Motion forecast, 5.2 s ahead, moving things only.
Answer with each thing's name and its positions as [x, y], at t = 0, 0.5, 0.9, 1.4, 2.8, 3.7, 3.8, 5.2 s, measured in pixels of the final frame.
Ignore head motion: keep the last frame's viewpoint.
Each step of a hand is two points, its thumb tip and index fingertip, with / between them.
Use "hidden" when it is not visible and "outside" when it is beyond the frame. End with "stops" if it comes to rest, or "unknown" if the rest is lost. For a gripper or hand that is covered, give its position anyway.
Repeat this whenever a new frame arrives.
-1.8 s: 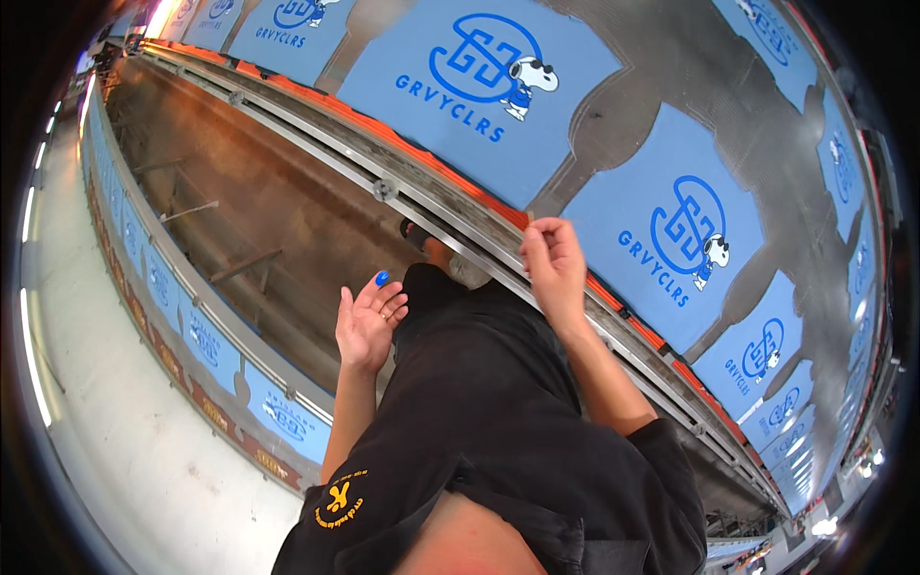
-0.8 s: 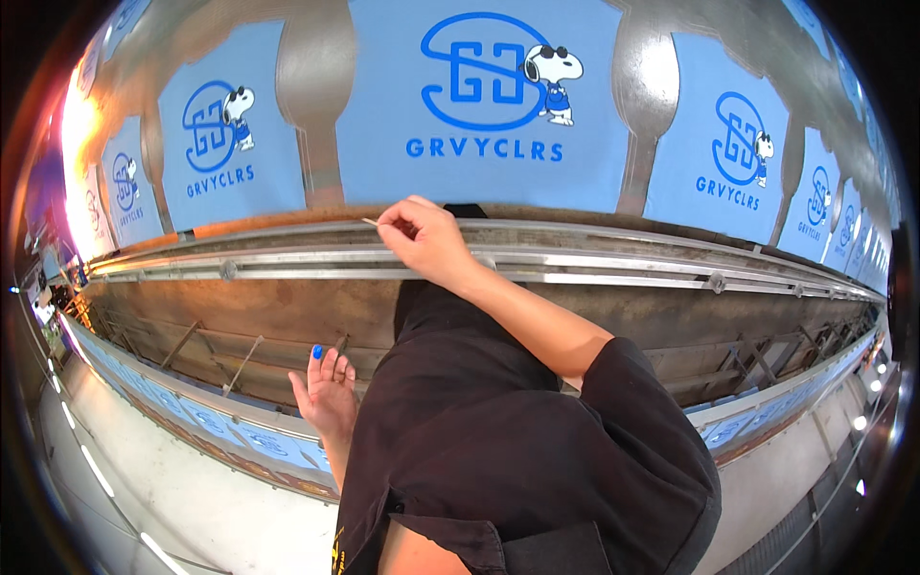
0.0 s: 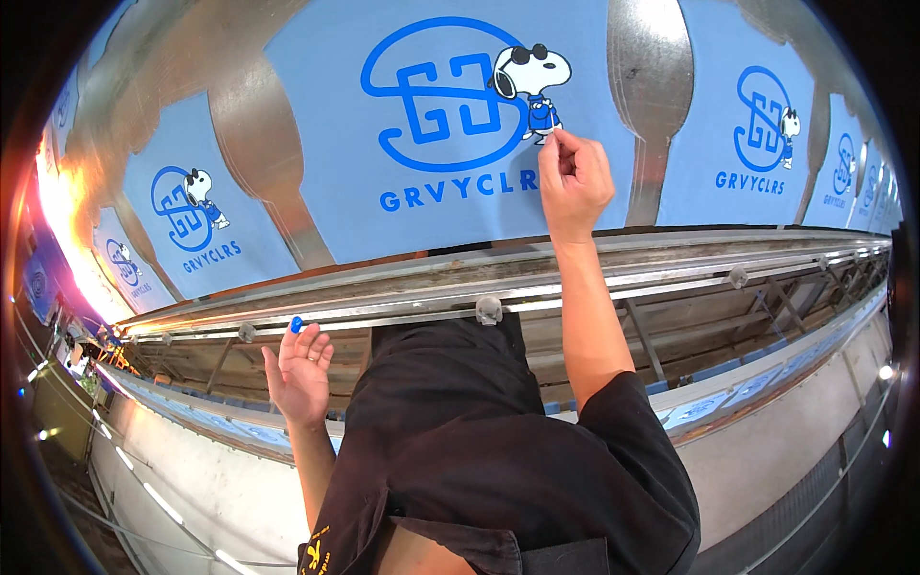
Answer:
thin wooden toothpick: [553, 124] [551, 121] [553, 121] [405, 208] hidden hidden hidden [110, 375]
left hand: [260, 350]/[296, 320] [265, 351]/[301, 321] [272, 353]/[307, 324] [292, 374]/[315, 345] [203, 384]/[210, 366] [170, 401]/[166, 393] [170, 403]/[164, 396] [112, 374]/[105, 373]
right hand: [551, 139]/[555, 136] [549, 137]/[555, 134] [554, 138]/[558, 134] [411, 228]/[414, 222] [377, 261]/[387, 249] [151, 366]/[150, 363] [149, 371]/[148, 369] [113, 378]/[112, 378]

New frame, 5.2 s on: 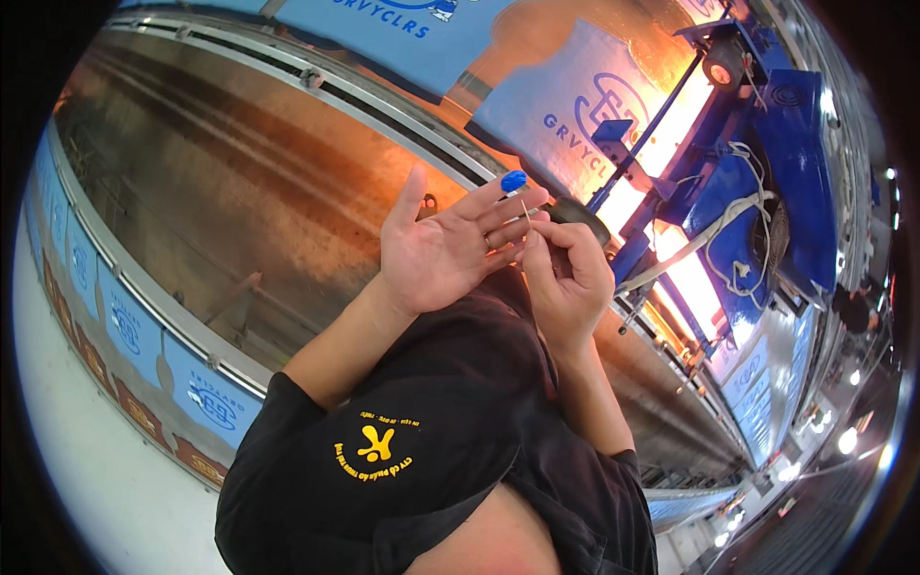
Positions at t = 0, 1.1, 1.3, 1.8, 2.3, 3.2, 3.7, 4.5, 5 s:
thin wooden toothpick: [526, 211] [465, 140] [477, 137] [532, 169] [609, 197] [617, 191] [649, 207] [686, 229] [656, 202]
left hand: [410, 168]/[516, 170] [368, 103]/[462, 105] unknown
right hand: [530, 236]/[531, 228] [471, 162]/[474, 155] [481, 159]/[484, 152] [538, 188]/[541, 183] [607, 210]/[607, 205] [618, 201]/[616, 200] [655, 220]/[655, 219] [683, 229]/[681, 228] [674, 204]/[672, 201]

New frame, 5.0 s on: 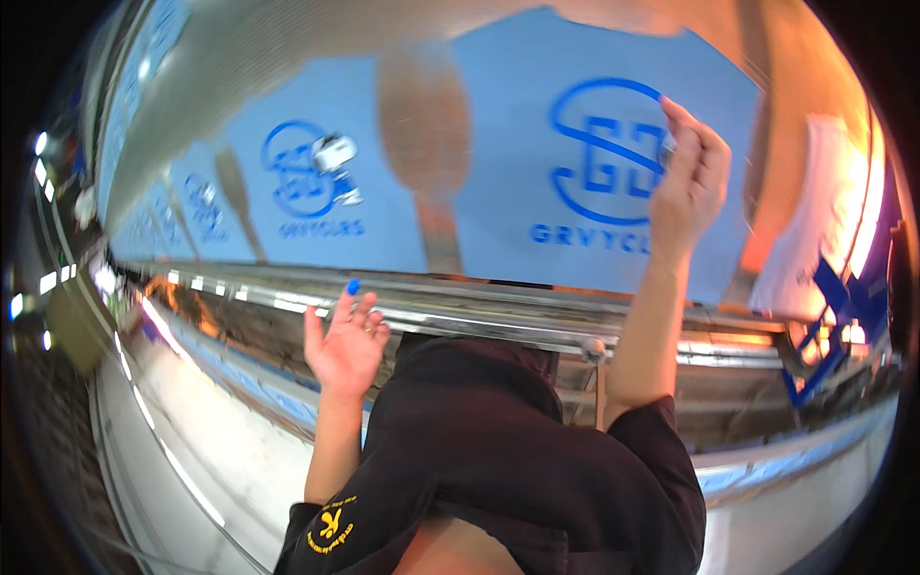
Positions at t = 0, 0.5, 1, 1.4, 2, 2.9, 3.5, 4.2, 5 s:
thin wooden toothpick: [624, 161] [469, 179] [361, 206] [338, 190] [362, 189] [366, 186] [367, 186] [370, 193] [371, 193]
left hand: [306, 306]/[352, 283] [290, 359]/[310, 336] [244, 347]/[256, 329] [223, 292]/[243, 274] [179, 90]/[197, 73] [176, 99]/[182, 78] unknown
right hand: [684, 128]/[678, 118] [407, 190]/[406, 183] [361, 224]/[370, 218] [340, 203]/[342, 199] [363, 200]/[358, 196] [367, 200]/[362, 195] [368, 200]/[363, 196] [369, 204]/[368, 199] [371, 204]/[370, 199]

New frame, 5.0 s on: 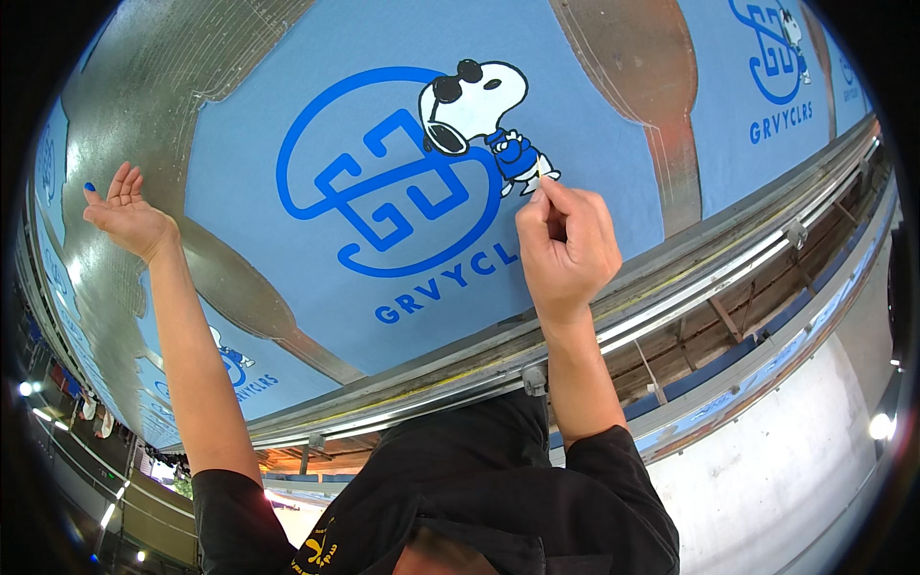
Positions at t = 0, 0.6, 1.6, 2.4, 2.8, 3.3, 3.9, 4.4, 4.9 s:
thin wooden toothpick: [538, 170] [538, 169] [527, 167] [522, 157] [521, 158] [527, 162] [527, 159] [514, 170] [507, 170]
right hand: [541, 190]/[545, 179] [540, 189]/[544, 180] [530, 193]/[537, 178] [530, 181]/[530, 168] [527, 184]/[532, 172] [528, 190]/[535, 177] [529, 187]/[535, 174] [522, 195]/[527, 183] [516, 194]/[520, 183]

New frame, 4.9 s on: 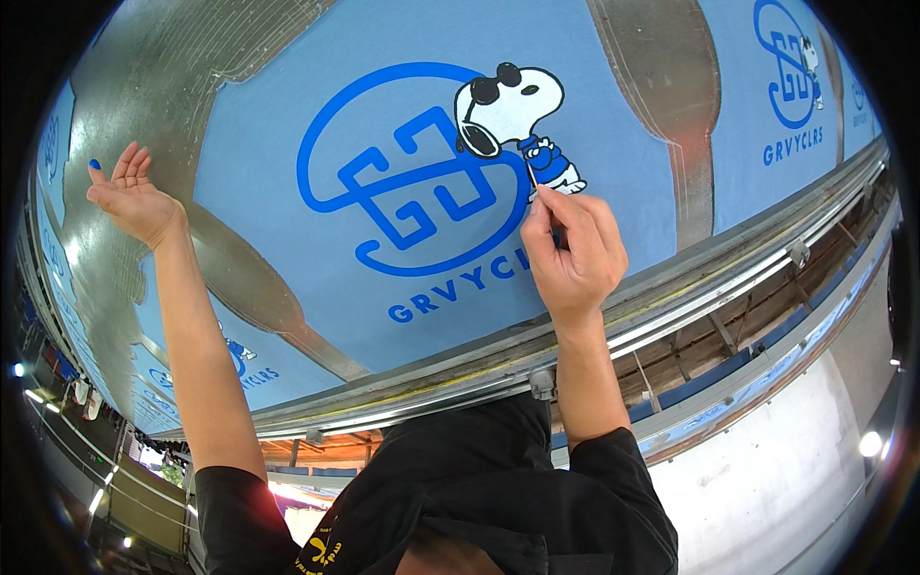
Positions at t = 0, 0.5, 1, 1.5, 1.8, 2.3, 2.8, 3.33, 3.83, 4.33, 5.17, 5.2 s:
thin wooden toothpick: [532, 175] [537, 173] [534, 174] [534, 173] [530, 175] [523, 193] [363, 349] [297, 420] [257, 418] [216, 414] [245, 370] [248, 367]
left hand: [88, 198]/[96, 168] [88, 198]/[95, 169] [88, 198]/[96, 168] [87, 198]/[95, 167] [88, 199]/[97, 167] [80, 289]/[93, 218] [262, 481]/[250, 422] [304, 482]/[297, 448] [223, 443]/[233, 429] [184, 418]/[197, 412] [89, 325]/[84, 322] [87, 323]/[81, 317]
right hand: [538, 200]/[545, 189] [540, 198]/[547, 188] [539, 198]/[546, 188] [539, 198]/[546, 188] [538, 198]/[545, 188] [544, 210]/[543, 202] [392, 363]/[388, 353] [308, 425]/[305, 421] [267, 436]/[260, 435] [226, 419]/[218, 419] [253, 379]/[247, 376] [255, 377]/[249, 374]

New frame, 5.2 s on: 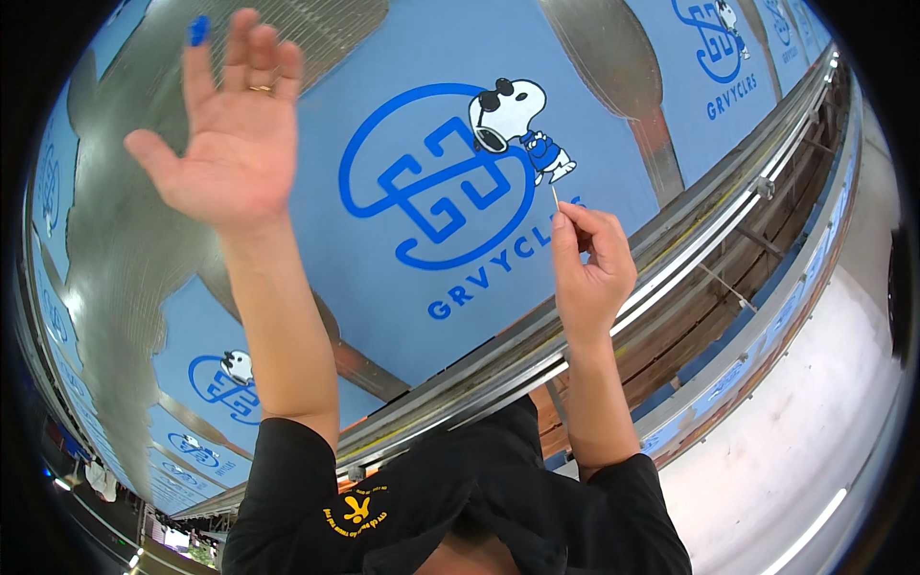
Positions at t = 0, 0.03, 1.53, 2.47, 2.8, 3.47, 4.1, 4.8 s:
thin wooden toothpick: [555, 198] [557, 195] [486, 170] [482, 169] [483, 169] [484, 169] [490, 168] [493, 170]
left hand: [140, 138]/[199, 33] [137, 133]/[195, 25] [130, 133]/[171, 47] stops
right hand: [561, 218]/[563, 205] [563, 214]/[564, 202] [496, 192]/[497, 180] [494, 190]/[495, 177] [495, 191]/[495, 179] [494, 189]/[495, 177] [499, 191]/[502, 178] [501, 192]/[503, 180]

